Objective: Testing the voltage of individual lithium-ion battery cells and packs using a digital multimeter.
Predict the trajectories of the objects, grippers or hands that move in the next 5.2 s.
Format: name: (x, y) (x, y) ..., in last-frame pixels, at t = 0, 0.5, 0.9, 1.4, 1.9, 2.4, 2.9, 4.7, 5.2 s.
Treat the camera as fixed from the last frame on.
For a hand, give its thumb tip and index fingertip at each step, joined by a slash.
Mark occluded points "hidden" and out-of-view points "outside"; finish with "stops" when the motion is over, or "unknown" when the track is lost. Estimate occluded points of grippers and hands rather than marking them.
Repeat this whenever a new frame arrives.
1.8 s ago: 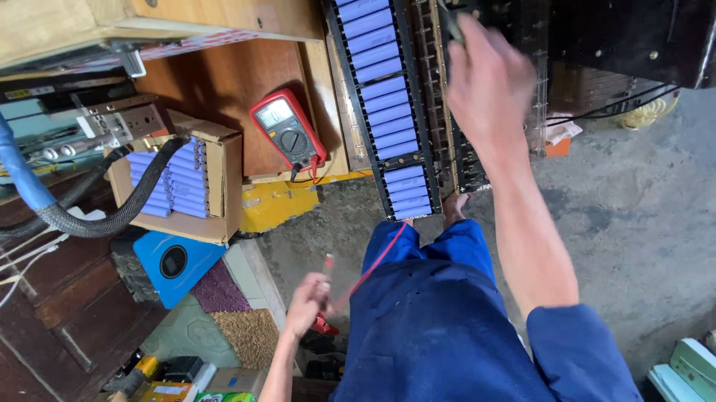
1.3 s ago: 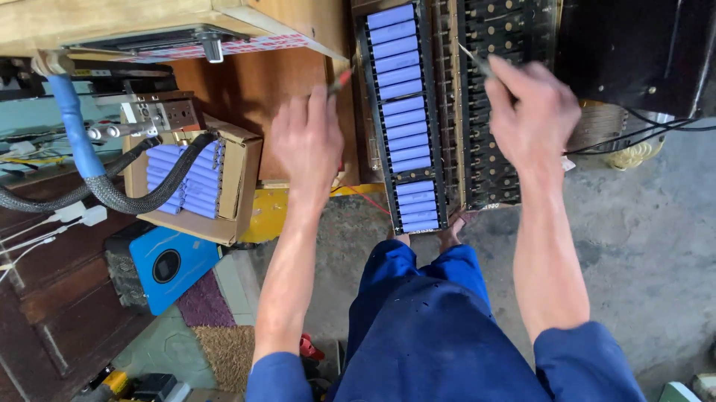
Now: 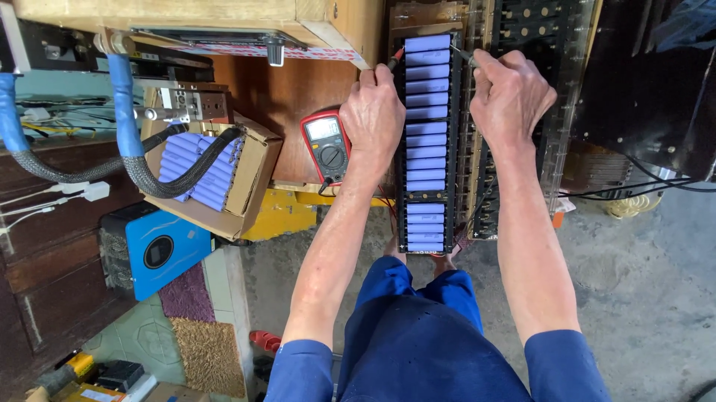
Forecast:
red digital multimeter: (327, 145) (327, 145) (327, 145) (327, 145) (327, 145) (330, 141) (557, 393) outside outside
red test probe: (395, 59) (395, 61) (398, 61) (379, 184) (443, 297) (494, 316) outside outside outside
black test probe: (468, 58) (468, 58) (471, 59) (513, 141) (447, 298) (503, 332) outside outside outside
left hand: (380, 87)/(380, 78) (376, 87)/(381, 78) (381, 92)/(383, 73) (381, 205)/(383, 199) (452, 323)/(446, 319) (366, 175)/(316, 136) outside/(592, 399) unknown
right hand: (487, 73)/(475, 55) (487, 72)/(472, 57) (490, 75)/(475, 57) (514, 170)/(504, 163) (451, 305)/(436, 295) (485, 333)/(478, 333) outside outside outside

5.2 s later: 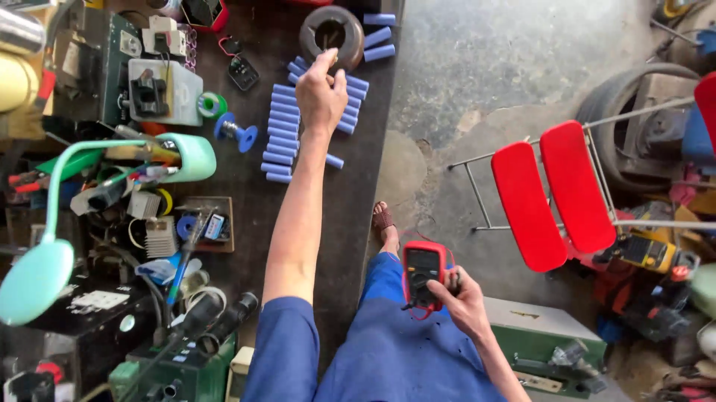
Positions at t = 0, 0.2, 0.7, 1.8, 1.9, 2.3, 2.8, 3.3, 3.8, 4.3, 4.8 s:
red digital multimeter: (424, 275) (398, 253) (319, 252) (307, 245) (307, 245) (306, 249) (349, 330) outside outside outside outside
red test probe: (452, 281) (423, 253) hidden (395, 184) (394, 181) (310, 242) outside outside outside outside outside
black test probe: (458, 284) (430, 254) hidden (408, 187) (406, 183) (317, 242) outside outside outside outside outside
small bunch of purple battery cells: (346, 125) (346, 125) (346, 125) (339, 133) (336, 137) (343, 353) outside outside outside outside outside
left hand: (342, 75)/(338, 52) (337, 59)/(332, 25) (281, 242)/(271, 239) (357, 136)/(324, 119) (352, 142)/(318, 127) (361, 354)/(329, 344) outside outside outside outside outside
right hand: (433, 284)/(453, 293) (408, 259)/(428, 261) (325, 256)/(331, 240) (398, 194)/(394, 197) (394, 193)/(391, 196) (319, 274)/(324, 237) (359, 366)/(358, 328) outside outside outside outside

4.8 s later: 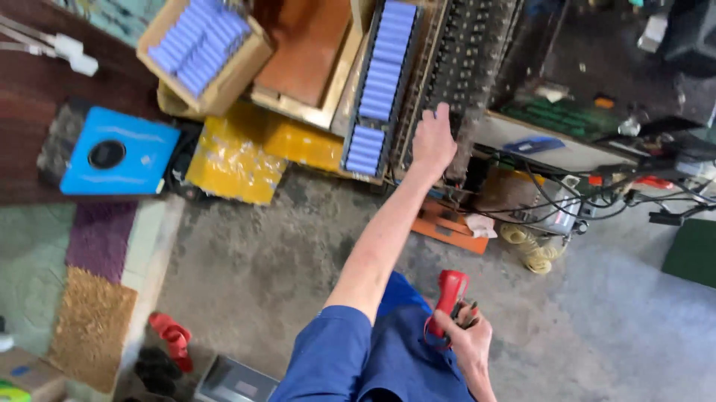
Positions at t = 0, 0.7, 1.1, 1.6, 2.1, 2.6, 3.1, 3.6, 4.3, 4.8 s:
red digital multimeter: (449, 299) (295, 101) (281, 59) (282, 67) stops
red test probe: (467, 314) (381, 173) (329, 88) (371, 178) (383, 152) (382, 155) (318, 136) (306, 144) (302, 149) (330, 137)
black test probe: (471, 322) hidden hidden (368, 190) (383, 166) (347, 148) (309, 128) (299, 136) stops
small bunch of purple battery cells: (412, 230) (432, 124) stops
purple battery cell: (401, 8) (401, 8) (401, 8) (386, 31) (368, 59) (347, 91) (287, 142) (278, 156) (271, 166) (273, 148)
left hand: (444, 135)/(445, 114) (261, 96)/(267, 85) (286, 58)/(278, 41) (417, 1)/outside (399, 16)/outside (350, 81)/(357, 73) (289, 125)/(302, 119) (277, 136)/(292, 132) (271, 145)/(284, 141) (270, 130)/(278, 126)
right hand: (439, 312)/(468, 329) (256, 86)/(281, 104) (314, 85)/(303, 92) (359, 181)/(353, 178) (376, 157)/(363, 165) (371, 160)/(371, 157) (318, 131)/(316, 124) (306, 139)/(304, 130) (299, 143)/(298, 135) (318, 148)/(324, 134)

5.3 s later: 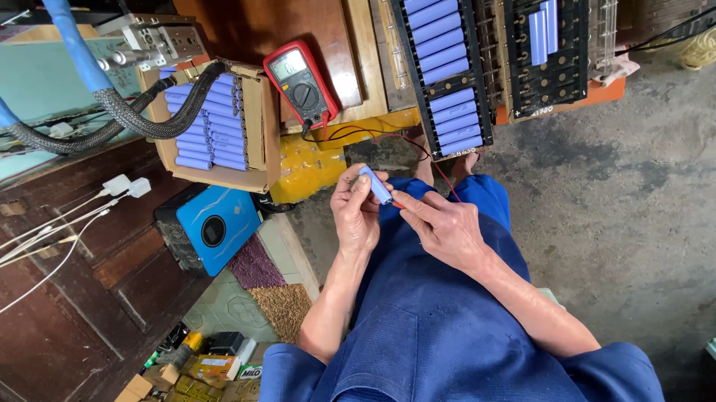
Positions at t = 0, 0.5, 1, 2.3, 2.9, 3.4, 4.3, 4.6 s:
red test probe: (399, 205) (401, 203) (400, 203) (508, 170) (494, 150) (495, 150) (496, 149) (501, 147)
left hand: (365, 178)/(363, 167) (370, 177)/(367, 168) (368, 178)/(364, 168) outside outside outside outside outside
right hand: (406, 208)/(391, 191) (409, 207)/(393, 189) (407, 208)/(392, 192) (487, 173)/(479, 183) (473, 149)/(466, 158) (477, 150)/(464, 160) (477, 148)/(468, 158) (481, 144)/(473, 156)

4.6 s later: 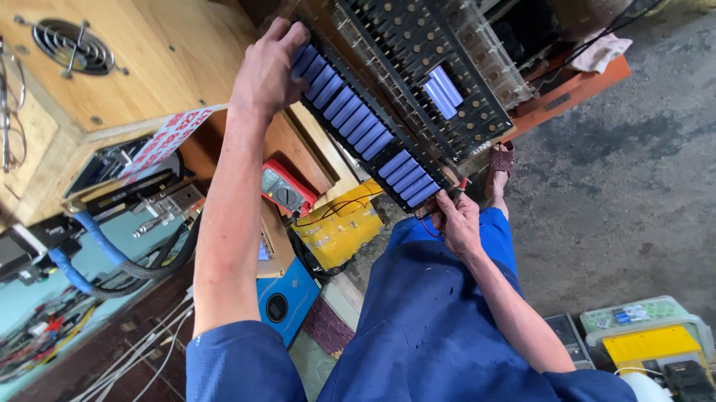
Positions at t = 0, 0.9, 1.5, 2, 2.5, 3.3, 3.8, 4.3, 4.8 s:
red test probe: (460, 188) (444, 241) (424, 257) (395, 287) (396, 291) (394, 290) (420, 256) (472, 196) (455, 197)
black test probe: hidden (432, 238) (405, 255) (395, 249) (386, 255) (387, 254) hidden hidden hidden
purple battery cell: hidden (417, 261) (394, 281) (386, 270) (385, 273) (384, 272) (379, 264) (331, 144) (289, 39)
left hand: (296, 84)/(301, 46) (417, 263)/(416, 232) (391, 279)/(389, 259) (380, 267)/(375, 255) (380, 272)/(373, 261) (379, 271)/(373, 261) (382, 263)/(382, 237) (287, 73)/(303, 33) (274, 80)/(301, 35)
right hand: (440, 191)/(438, 202) (437, 240)/(438, 228) (416, 267)/(411, 240) (403, 292)/(389, 277) (399, 294)/(388, 280) (401, 291)/(381, 278) (407, 260)/(411, 262) (451, 204)/(449, 196) (439, 191)/(443, 206)

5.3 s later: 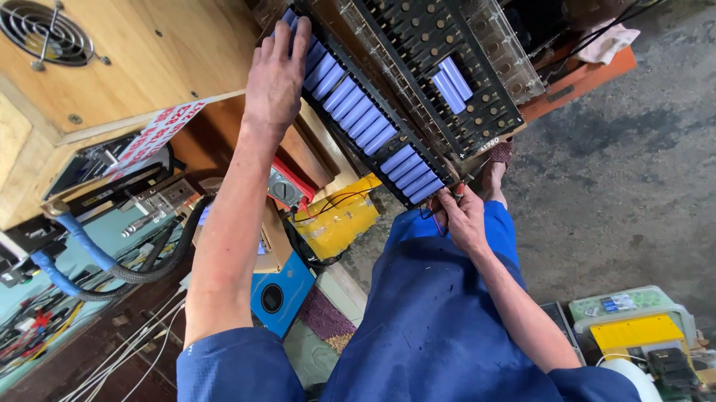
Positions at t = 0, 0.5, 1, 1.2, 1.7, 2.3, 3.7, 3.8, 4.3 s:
red test probe: (459, 192) (458, 191) (459, 192) (459, 191) (461, 192) (480, 237) (406, 290) stops
black test probe: hidden hidden hidden hidden hidden (471, 221) (399, 246) (397, 246) (388, 250)
purple battery cell: hidden hidden hidden hidden hidden (338, 137) (392, 270) (392, 271) (385, 274)
left hand: (280, 82)/(303, 20) (282, 81)/(303, 22) (287, 92)/(302, 30) (299, 97)/(335, 50) (294, 86)/(320, 53) (340, 144)/(333, 138) (385, 269)/(378, 258) (384, 270)/(377, 258) (377, 272)/(369, 260)
right hand: (442, 187)/(442, 198) (443, 188)/(440, 197) (443, 188)/(441, 201) (441, 188)/(440, 203) (442, 189)/(442, 203) (466, 229)/(469, 224) (413, 293)/(397, 281) (413, 293)/(396, 281) (408, 294)/(392, 285)

